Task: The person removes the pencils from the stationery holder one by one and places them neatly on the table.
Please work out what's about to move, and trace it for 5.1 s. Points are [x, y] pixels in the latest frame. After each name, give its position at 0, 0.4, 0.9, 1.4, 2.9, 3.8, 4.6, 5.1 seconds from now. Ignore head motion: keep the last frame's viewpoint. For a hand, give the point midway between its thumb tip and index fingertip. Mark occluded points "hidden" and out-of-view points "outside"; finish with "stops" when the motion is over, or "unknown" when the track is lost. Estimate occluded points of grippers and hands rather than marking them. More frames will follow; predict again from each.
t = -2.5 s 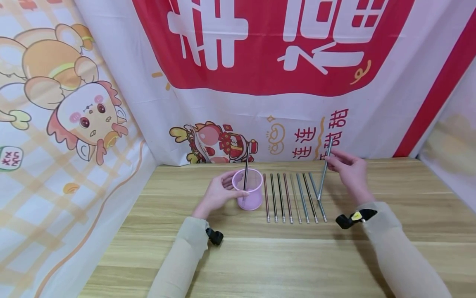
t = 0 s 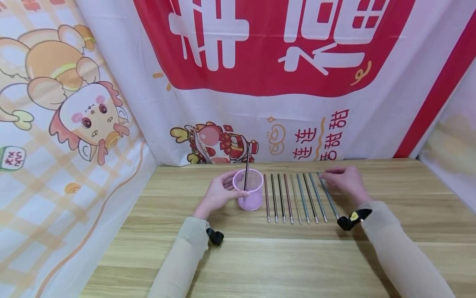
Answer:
black striped pencil: [246, 170] [246, 170] [246, 170] [246, 170] [247, 170] [251, 167] [261, 158] [272, 154]
right hand: [319, 173] [306, 159] [274, 155] [250, 165] [244, 165] [248, 158] [260, 149] [272, 144]

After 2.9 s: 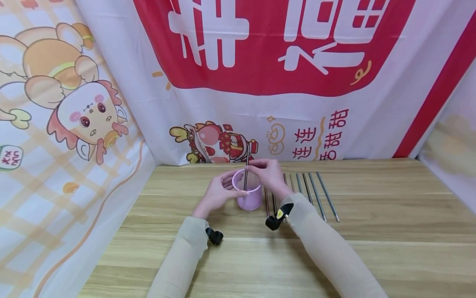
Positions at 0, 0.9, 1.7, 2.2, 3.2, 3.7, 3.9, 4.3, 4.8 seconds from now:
black striped pencil: [246, 170] [251, 167] [261, 158] [272, 153] [306, 156] [325, 161] [331, 166] [339, 179] [341, 193]
right hand: [243, 165] [248, 158] [259, 148] [272, 144] [304, 145] [321, 150] [328, 152] [333, 164] [331, 181]

